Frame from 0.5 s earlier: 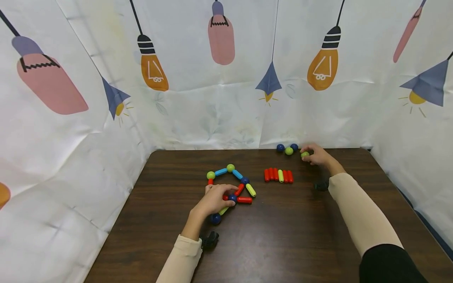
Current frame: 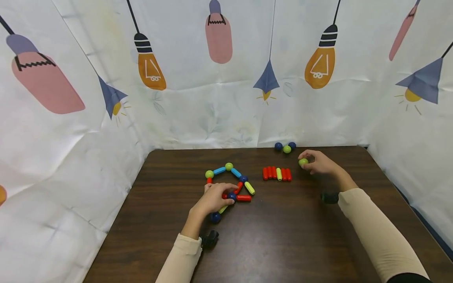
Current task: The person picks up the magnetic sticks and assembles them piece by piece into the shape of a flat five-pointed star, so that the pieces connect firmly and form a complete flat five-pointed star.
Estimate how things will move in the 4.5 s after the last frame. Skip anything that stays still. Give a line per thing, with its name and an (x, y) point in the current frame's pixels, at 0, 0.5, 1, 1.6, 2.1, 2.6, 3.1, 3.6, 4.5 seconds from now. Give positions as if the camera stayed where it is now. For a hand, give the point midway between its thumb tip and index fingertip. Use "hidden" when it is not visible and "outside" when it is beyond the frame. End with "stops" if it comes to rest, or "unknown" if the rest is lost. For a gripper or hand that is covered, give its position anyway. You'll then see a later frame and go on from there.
green magnetic ball: (303, 163) (278, 183) (259, 195) (257, 196) (256, 198) (256, 198) (249, 208) (236, 213) (223, 215)
right hand: (296, 163) (269, 184) (251, 196) (249, 196) (249, 197) (249, 198) (251, 198) (263, 186) (290, 171)

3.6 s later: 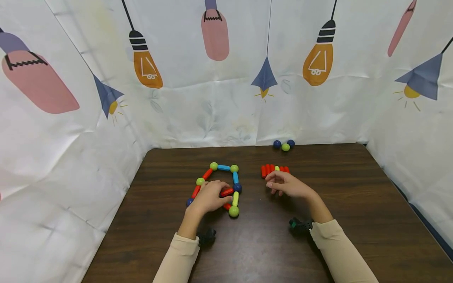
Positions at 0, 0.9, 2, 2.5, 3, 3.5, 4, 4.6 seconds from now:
green magnetic ball: (234, 211) (221, 214) stops
red magnetic stick: (287, 169) (287, 169) (288, 173) (290, 174) (298, 183) (294, 190) (265, 189) (244, 194)
right hand: (261, 184) (289, 170) (283, 173) (285, 176) (294, 184) (292, 192) (260, 192) (240, 195)

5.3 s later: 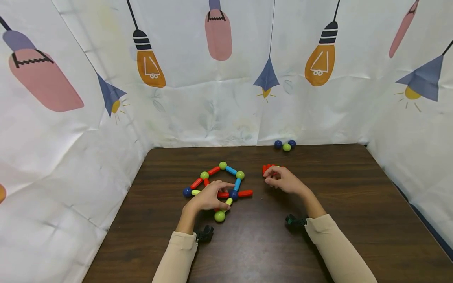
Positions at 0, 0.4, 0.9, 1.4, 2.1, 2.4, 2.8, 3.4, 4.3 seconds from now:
red magnetic stick: (284, 172) (284, 172) (284, 172) (285, 173) (298, 178) (298, 179) (298, 181) (288, 182) (252, 183)
right hand: (259, 181) (281, 167) (279, 169) (278, 171) (290, 178) (293, 178) (293, 181) (283, 184) (246, 185)

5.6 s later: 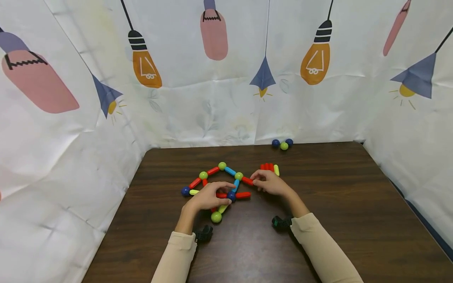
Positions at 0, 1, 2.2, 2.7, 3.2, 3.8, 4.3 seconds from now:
green magnetic ball: (284, 145) (284, 145) (284, 145) (283, 146) (284, 151) (288, 159) (282, 169)
right hand: (246, 183) (245, 186) (278, 153) (279, 148) (277, 151) (281, 158) (274, 171)

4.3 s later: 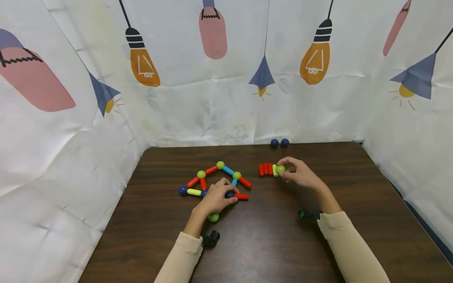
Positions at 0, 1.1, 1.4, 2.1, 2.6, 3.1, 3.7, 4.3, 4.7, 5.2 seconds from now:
green magnetic ball: (213, 217) (214, 217) (213, 217) (213, 216) (210, 217) (202, 210) (193, 201) (188, 195) stops
red magnetic stick: (241, 197) (241, 196) (241, 195) (241, 194) (239, 196) (228, 202) (225, 204) (221, 207) stops
red magnetic stick: (245, 182) (245, 182) (244, 183) (244, 184) (244, 186) (239, 196) (239, 194) (232, 197) stops
green magnetic ball: (280, 169) (254, 190) (252, 191) (252, 192) (251, 195) (238, 208) (238, 209) (227, 211) stops
left hand: (232, 200) (231, 199) (231, 198) (231, 191) (226, 194) (217, 195) (231, 194) (226, 196) stops
right hand: (273, 171) (247, 191) (246, 192) (246, 193) (251, 190) (265, 178) (272, 171) (275, 166) (272, 166) (269, 168)

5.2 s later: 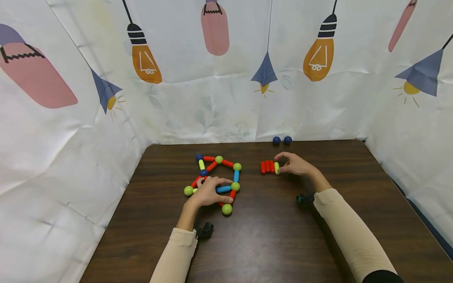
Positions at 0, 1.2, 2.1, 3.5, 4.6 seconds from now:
green magnetic ball: (226, 209) (226, 209) (226, 209) (226, 210) (217, 210)
yellow-green magnetic stick: (277, 167) (286, 172) (277, 174) (246, 185) (243, 189)
right hand: (271, 166) (281, 172) (272, 176) (241, 186) (267, 165)

